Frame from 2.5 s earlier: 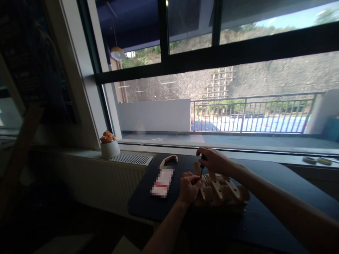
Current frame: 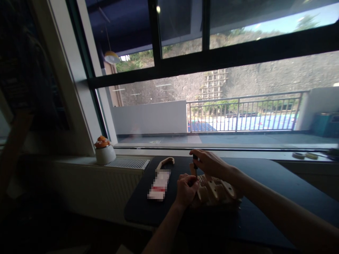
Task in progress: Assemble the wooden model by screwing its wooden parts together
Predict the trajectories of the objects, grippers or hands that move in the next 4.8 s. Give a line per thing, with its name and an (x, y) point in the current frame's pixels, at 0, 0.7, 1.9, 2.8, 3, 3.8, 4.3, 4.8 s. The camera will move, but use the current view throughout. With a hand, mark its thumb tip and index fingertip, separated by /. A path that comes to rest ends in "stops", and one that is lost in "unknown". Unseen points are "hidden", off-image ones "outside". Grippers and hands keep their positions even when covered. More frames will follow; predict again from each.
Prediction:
right hand: (195, 160)/(189, 155) (196, 158)/(191, 155) (195, 158)/(196, 159) (195, 161)/(198, 162) (195, 159)/(195, 160) stops

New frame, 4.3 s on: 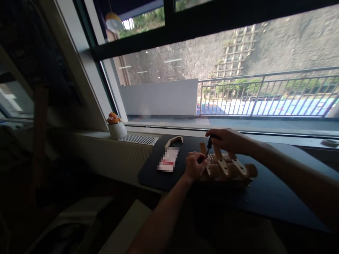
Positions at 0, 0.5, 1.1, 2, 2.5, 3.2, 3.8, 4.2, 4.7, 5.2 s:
right hand: (211, 138)/(207, 138) (211, 138)/(207, 137) (208, 138)/(210, 140) (211, 139)/(207, 138) (210, 138)/(212, 142) (209, 139)/(208, 141) (207, 139)/(210, 143) (207, 137)/(211, 140) (206, 139)/(210, 142) (204, 137)/(207, 140)

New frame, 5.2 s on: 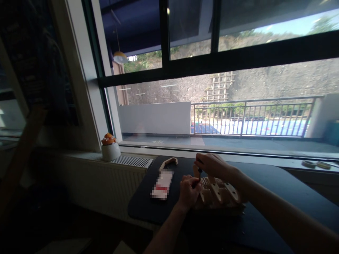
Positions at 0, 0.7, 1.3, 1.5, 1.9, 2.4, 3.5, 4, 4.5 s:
right hand: (196, 161)/(199, 164) (197, 160)/(196, 160) (196, 163)/(193, 159) (198, 161)/(195, 157) (199, 160)/(193, 157) (199, 161)/(191, 155) (197, 163)/(191, 158) (199, 161)/(193, 156) (197, 162)/(197, 162)

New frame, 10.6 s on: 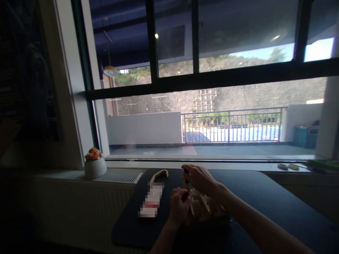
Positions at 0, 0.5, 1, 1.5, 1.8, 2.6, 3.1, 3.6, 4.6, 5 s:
right hand: (185, 173)/(181, 168) (185, 177)/(184, 172) (187, 174)/(181, 167) (186, 174)/(182, 167) (186, 174)/(180, 166) (185, 174)/(179, 169) (185, 174)/(180, 168) (189, 177)/(186, 165) (183, 179)/(185, 180) (185, 178)/(184, 175)

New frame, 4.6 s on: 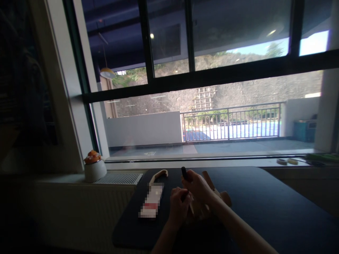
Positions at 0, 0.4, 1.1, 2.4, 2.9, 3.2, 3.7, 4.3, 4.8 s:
right hand: (182, 178)/(184, 179) (184, 177)/(183, 174) (188, 176)/(186, 163) (187, 177)/(185, 166) (189, 174)/(189, 163) (190, 174)/(190, 164) (190, 175)/(190, 164) (192, 175)/(190, 164) (190, 177)/(188, 166)

